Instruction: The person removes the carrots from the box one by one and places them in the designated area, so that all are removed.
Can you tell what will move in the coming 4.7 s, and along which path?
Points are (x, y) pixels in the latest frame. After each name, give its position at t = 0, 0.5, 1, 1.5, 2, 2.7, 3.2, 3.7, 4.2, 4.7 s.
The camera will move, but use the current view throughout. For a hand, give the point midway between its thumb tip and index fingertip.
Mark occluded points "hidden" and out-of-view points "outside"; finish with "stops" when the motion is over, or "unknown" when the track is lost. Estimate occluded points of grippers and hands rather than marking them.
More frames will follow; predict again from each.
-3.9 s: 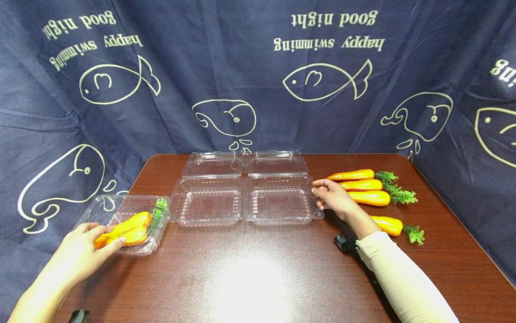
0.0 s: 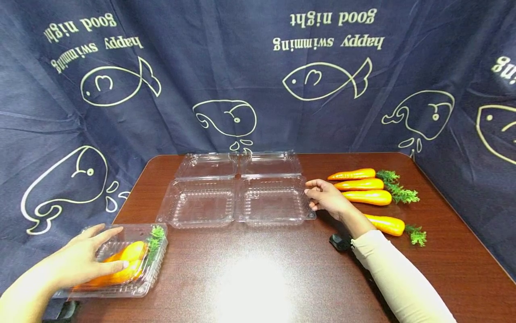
clear plastic clamshell box: (114, 260) (128, 257) (147, 257) (162, 259) (183, 259) (201, 256) (217, 257) (236, 256) (253, 255) (280, 255)
clear plastic clamshell box: (272, 188) (261, 189) (249, 189) (238, 189) (227, 190) (219, 189) stops
clear plastic clamshell box: (202, 189) (192, 190) (181, 189) (170, 189) (162, 190) (156, 191) (152, 192) stops
orange carrot with green leaves: (129, 254) (140, 252) (156, 251) (167, 257) (186, 256) (201, 254) (220, 254) (236, 251) (253, 249) (279, 250)
orange carrot with green leaves: (115, 275) (131, 271) (150, 270) (166, 275) (186, 272) (202, 271) (220, 271) (236, 269) (254, 268) (280, 268)
left hand: (126, 249) (141, 246) (161, 245) (164, 266) (187, 262) (204, 261) (223, 260) (240, 259) (256, 259) (284, 260)
right hand: (310, 189) (299, 191) (286, 191) (274, 192) (262, 193) (255, 192) (250, 192) (249, 192) (276, 186) (300, 196)

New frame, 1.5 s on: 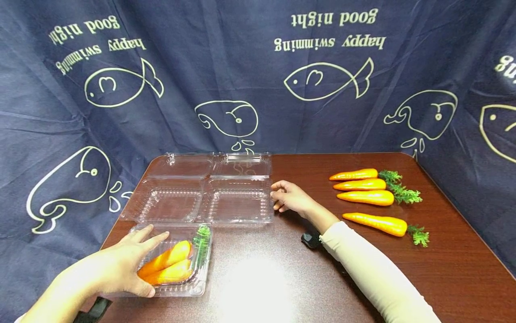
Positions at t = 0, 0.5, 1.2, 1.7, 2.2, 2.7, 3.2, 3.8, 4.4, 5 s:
clear plastic clamshell box: (164, 258) (185, 258) (202, 256) (219, 257) (237, 256) (254, 255) (281, 255) (299, 254) (294, 247) (293, 245)
clear plastic clamshell box: (239, 189) (229, 190) (221, 189) (217, 189) stops
clear plastic clamshell box: (173, 189) (164, 190) (158, 191) (154, 192) stops
orange carrot with green leaves: (169, 257) (188, 255) (203, 253) (221, 253) (238, 250) (254, 249) (280, 249) (298, 249) (293, 242) (288, 242)
orange carrot with green leaves: (168, 275) (188, 272) (203, 270) (221, 270) (238, 268) (255, 268) (282, 268) (301, 267) (296, 261) (292, 258)
left hand: (166, 265) (189, 261) (206, 260) (224, 259) (241, 258) (257, 258) (285, 260) (305, 260) (300, 252) (288, 249)
right hand: (276, 192) (264, 193) (257, 192) (251, 192) (250, 192) (278, 186) (301, 196) (316, 212) (312, 209) (311, 207)

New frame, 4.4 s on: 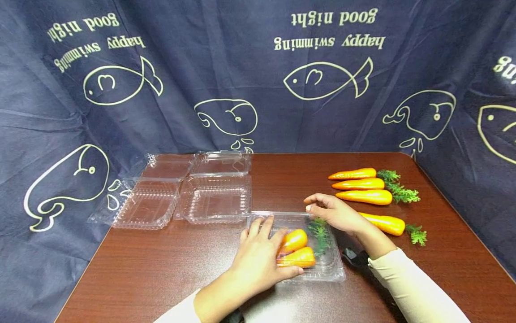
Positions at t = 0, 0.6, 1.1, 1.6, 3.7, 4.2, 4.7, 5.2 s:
clear plastic clamshell box: (293, 246) (292, 244) (292, 227) (291, 222) (293, 211) stops
orange carrot with green leaves: (292, 241) (287, 241) (288, 226) (285, 222) (287, 214) (286, 213) stops
orange carrot with green leaves: (295, 259) (291, 257) (291, 240) (287, 236) (291, 227) (289, 226) stops
left hand: (299, 251) (287, 248) (287, 232) (265, 216) (265, 232) stops
right hand: (311, 208) (310, 206) (313, 190) (331, 192) (335, 226) (334, 227) (333, 220) (333, 225)

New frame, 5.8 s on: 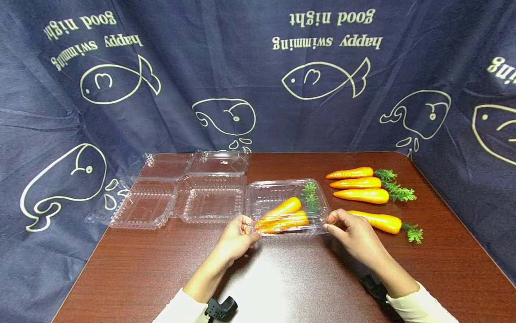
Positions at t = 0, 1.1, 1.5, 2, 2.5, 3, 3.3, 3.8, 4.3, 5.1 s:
clear plastic clamshell box: (288, 208) (289, 205) (289, 204) (289, 199) (289, 196) (288, 193) (288, 194) stops
right hand: (332, 226) (334, 186) (337, 171) (331, 165) (327, 166) (324, 171) (324, 175) (321, 176) (320, 172) (288, 189)

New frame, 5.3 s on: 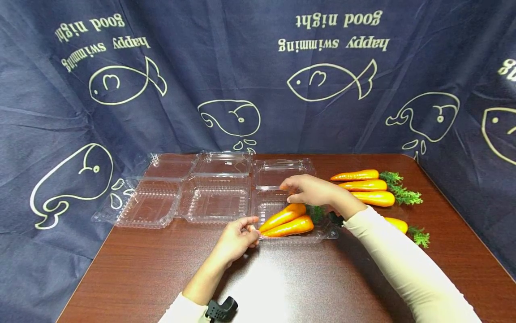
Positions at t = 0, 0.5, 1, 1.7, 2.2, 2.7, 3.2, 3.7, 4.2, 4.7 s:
orange carrot with green leaves: (285, 215) (285, 215) (283, 217) (281, 212) (285, 198) (305, 198) (339, 202) (365, 220) (372, 230) (370, 225)
orange carrot with green leaves: (396, 225) (396, 225) (396, 225) (396, 225) (396, 225) (396, 225) (396, 225) (396, 225) (396, 225) (371, 211)
right hand: (288, 196) (283, 210) (283, 219) (284, 215) (288, 202) (310, 200) (343, 205) (370, 222) (377, 230) (374, 226)

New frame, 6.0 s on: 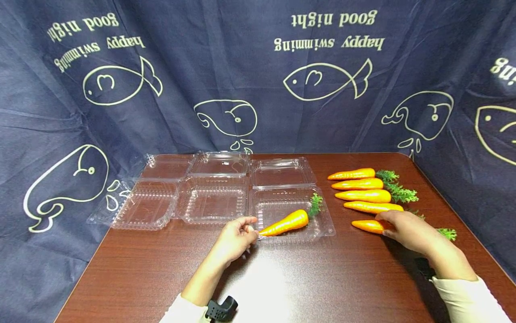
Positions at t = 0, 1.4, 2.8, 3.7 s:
orange carrot with green leaves: (379, 227) (374, 218) (389, 221) (389, 221)
right hand: (384, 229) (375, 216) (312, 211) (295, 225)

